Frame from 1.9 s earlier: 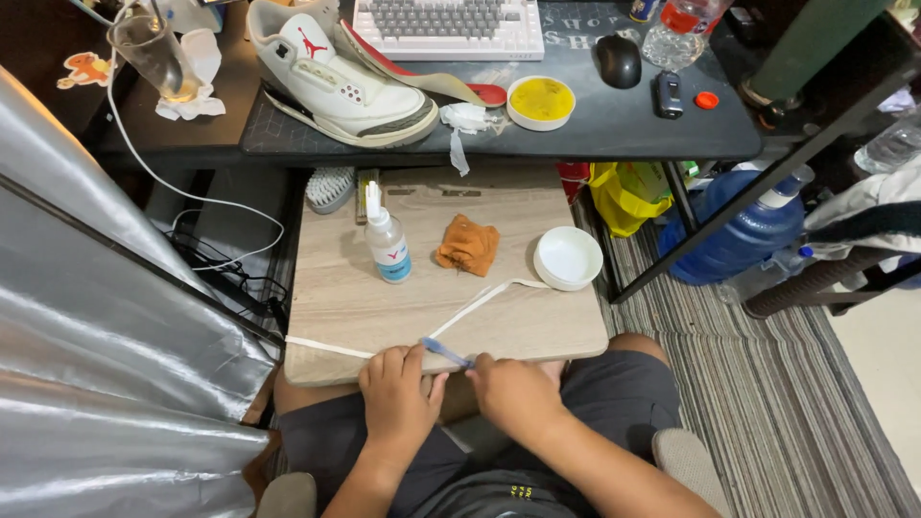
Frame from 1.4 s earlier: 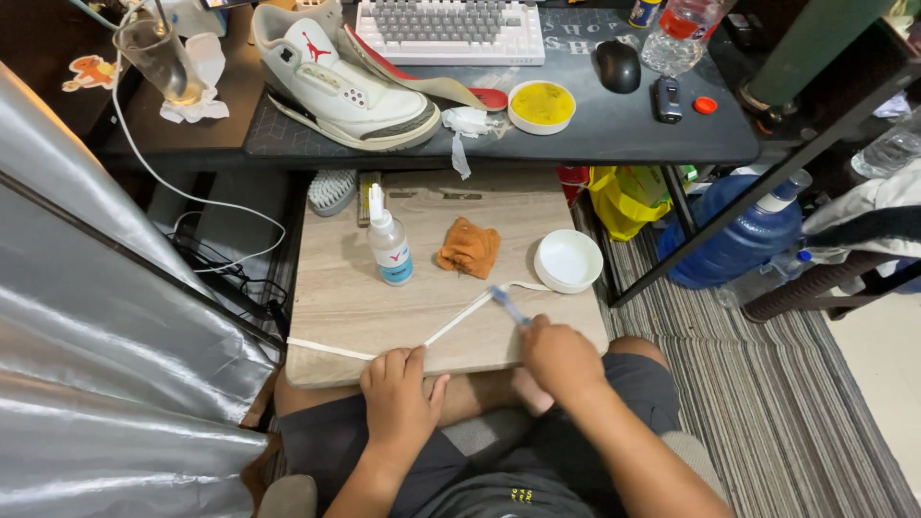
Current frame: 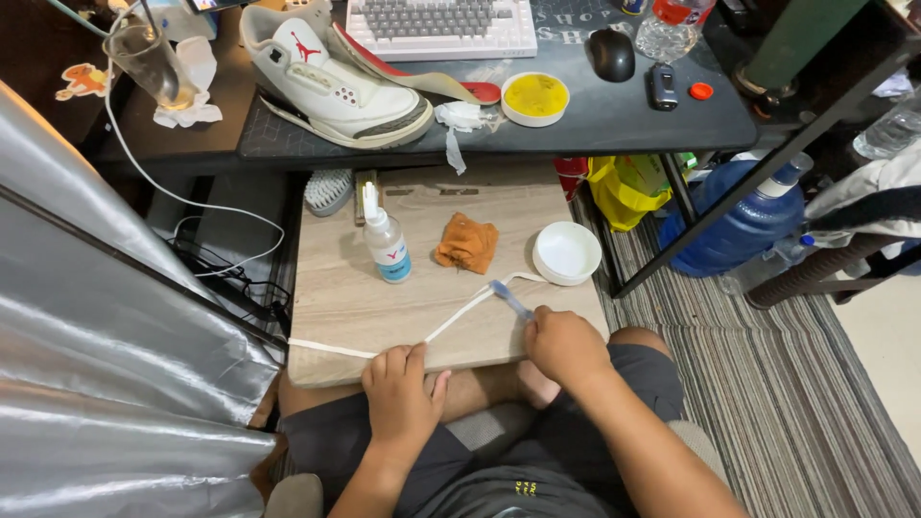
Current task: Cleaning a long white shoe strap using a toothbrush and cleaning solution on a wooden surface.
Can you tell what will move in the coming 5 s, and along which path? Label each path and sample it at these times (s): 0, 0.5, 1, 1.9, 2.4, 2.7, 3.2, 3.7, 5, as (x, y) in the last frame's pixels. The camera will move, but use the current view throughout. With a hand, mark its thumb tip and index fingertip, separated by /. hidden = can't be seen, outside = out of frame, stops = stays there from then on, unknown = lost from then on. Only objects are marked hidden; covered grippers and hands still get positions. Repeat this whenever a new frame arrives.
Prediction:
blue toothbrush: (514, 302) (485, 339) (459, 353) (495, 325) (459, 358) (515, 315) (472, 348) (471, 345) (501, 320)
right hand: (532, 323)/(544, 331) (509, 361)/(522, 363) (484, 373)/(498, 373) (517, 350)/(530, 352) (486, 382)/(499, 381) (532, 335)/(545, 343) (495, 371)/(508, 372) (497, 367)/(509, 371) (524, 347)/(536, 350)

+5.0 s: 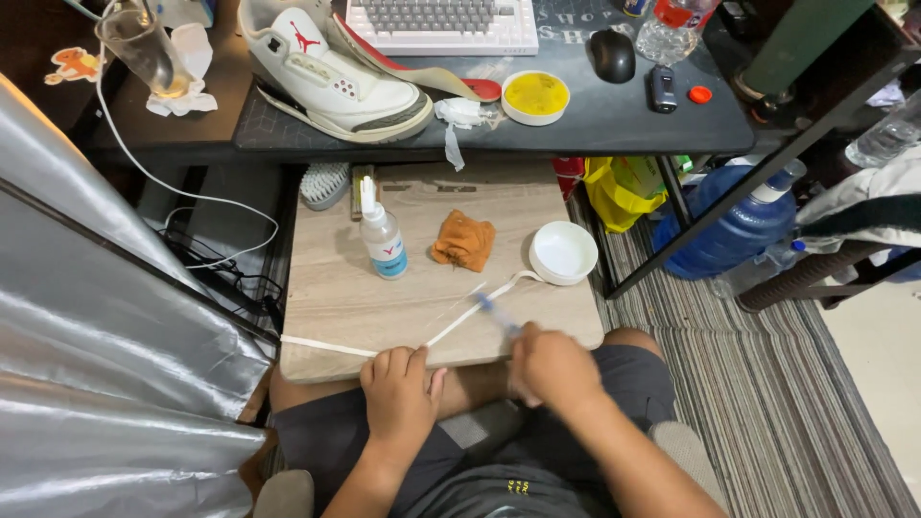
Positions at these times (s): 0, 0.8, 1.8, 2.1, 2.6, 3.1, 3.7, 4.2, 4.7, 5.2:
blue toothbrush: (498, 317) (468, 335) (472, 340) (516, 303) (518, 305) (610, 276) (602, 305) (600, 305) (497, 333) (524, 313)
left hand: (442, 372)/(426, 349) (441, 374)/(427, 351) (441, 373)/(427, 351) (440, 371)/(426, 348) (419, 360)/(427, 350) (426, 360)/(428, 350) (425, 365)/(426, 368) (425, 362)/(427, 362) stops
right hand: (520, 344)/(532, 348) (492, 359)/(504, 361) (496, 360)/(504, 362) (535, 324)/(546, 332) (535, 326)/(543, 334) (589, 299)/(612, 312) (587, 333)/(600, 344) (585, 333)/(606, 347) (519, 362)/(536, 364) (544, 336)/(553, 341)

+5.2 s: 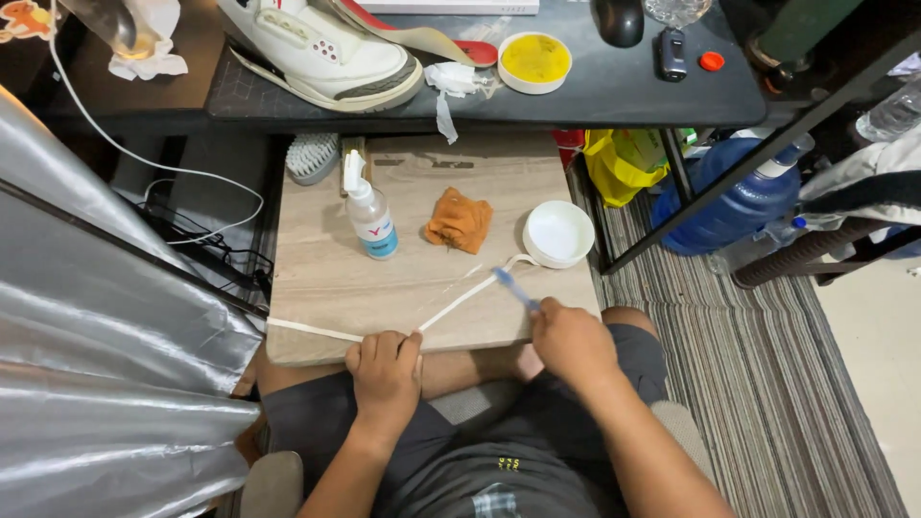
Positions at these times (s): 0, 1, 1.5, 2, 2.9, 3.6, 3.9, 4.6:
blue toothbrush: (518, 292) (471, 312) (507, 293) (463, 319) (500, 299) (486, 306) (469, 313) (482, 307)
left hand: (418, 342)/(420, 337) (411, 353)/(413, 329) (411, 349)/(412, 327) (414, 354)/(411, 321) (412, 356)/(413, 324) (415, 355)/(418, 334) stops
right hand: (538, 316)/(547, 320) (490, 337)/(505, 343) (524, 318)/(537, 323) (481, 348)/(499, 351) (526, 332)/(533, 332) (505, 338)/(519, 335) (493, 340)/(509, 344) (500, 335)/(514, 341)

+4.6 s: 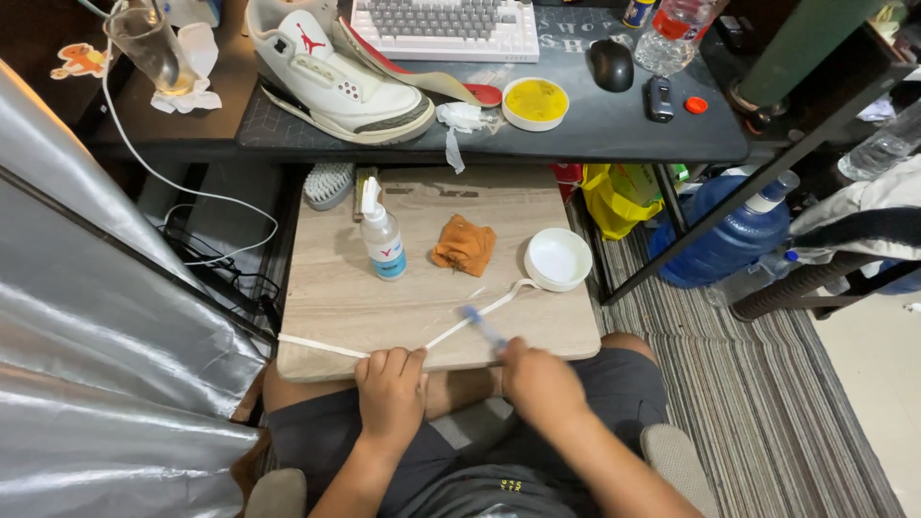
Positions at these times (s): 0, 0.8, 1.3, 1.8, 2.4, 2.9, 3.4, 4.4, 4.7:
blue toothbrush: (486, 328) (460, 346) (521, 312) (510, 318) (495, 327) (446, 349) (491, 332) (470, 343) (472, 346)
right hand: (503, 356)/(517, 362) (483, 373)/(499, 376) (535, 336)/(549, 344) (533, 348)/(543, 351) (515, 360)/(526, 355) (466, 376)/(482, 380) (505, 367)/(520, 366) (494, 373)/(508, 377) (496, 373)/(507, 375)

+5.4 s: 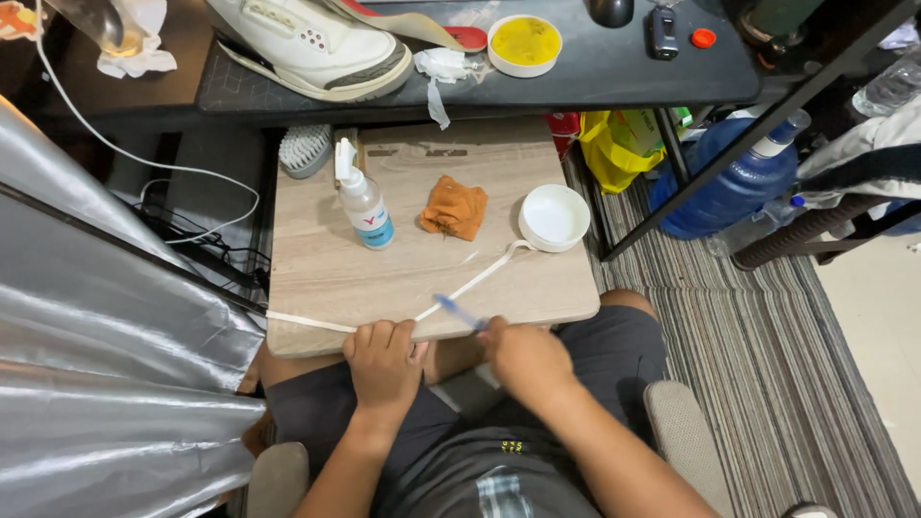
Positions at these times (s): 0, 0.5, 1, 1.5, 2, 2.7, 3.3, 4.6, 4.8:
blue toothbrush: (460, 312) (455, 318) (513, 277) (475, 308) (462, 318) (464, 314) (476, 301) (489, 292) (444, 321)
right hand: (490, 336)/(502, 340) (482, 347)/(493, 348) (530, 303)/(548, 310) (496, 333)/(514, 339) (488, 341)/(502, 343) (483, 338)/(501, 342) (500, 333)/(515, 332) (506, 323)/(524, 326) (469, 349)/(483, 351)

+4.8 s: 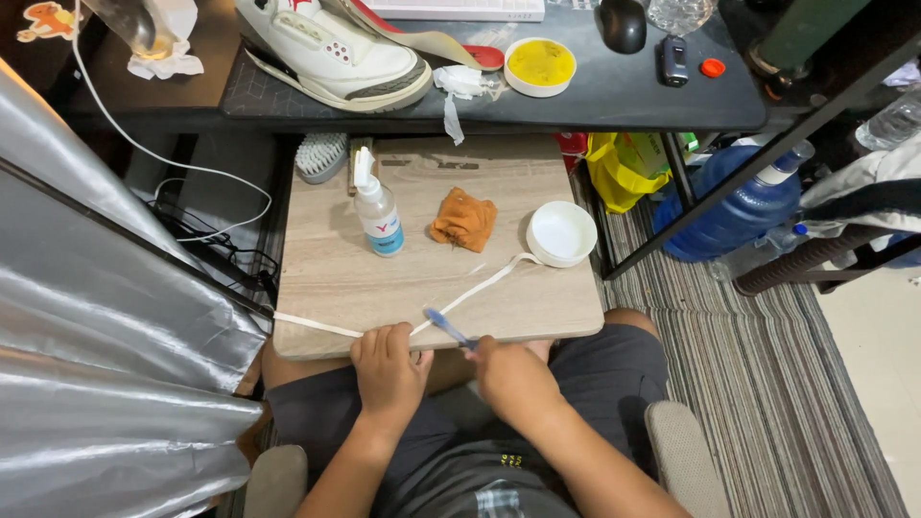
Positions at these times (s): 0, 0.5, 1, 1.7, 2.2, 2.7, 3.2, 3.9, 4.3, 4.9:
blue toothbrush: (450, 329) (449, 330) (508, 292) (501, 298) (465, 322) (475, 316) (519, 288) (502, 295) (496, 298) (484, 305)
left hand: (424, 344)/(410, 330) (426, 342)/(408, 321) (432, 345)/(411, 320) (442, 346)/(440, 319) (438, 346)/(435, 325) stops
right hand: (475, 359)/(488, 361) (473, 360)/(487, 366) (530, 324)/(542, 326) (519, 326)/(536, 336) (490, 350)/(502, 353) (495, 344)/(512, 349) (535, 314)/(550, 321) (519, 321)/(534, 330) (513, 323)/(529, 332) (503, 330)/(517, 338)

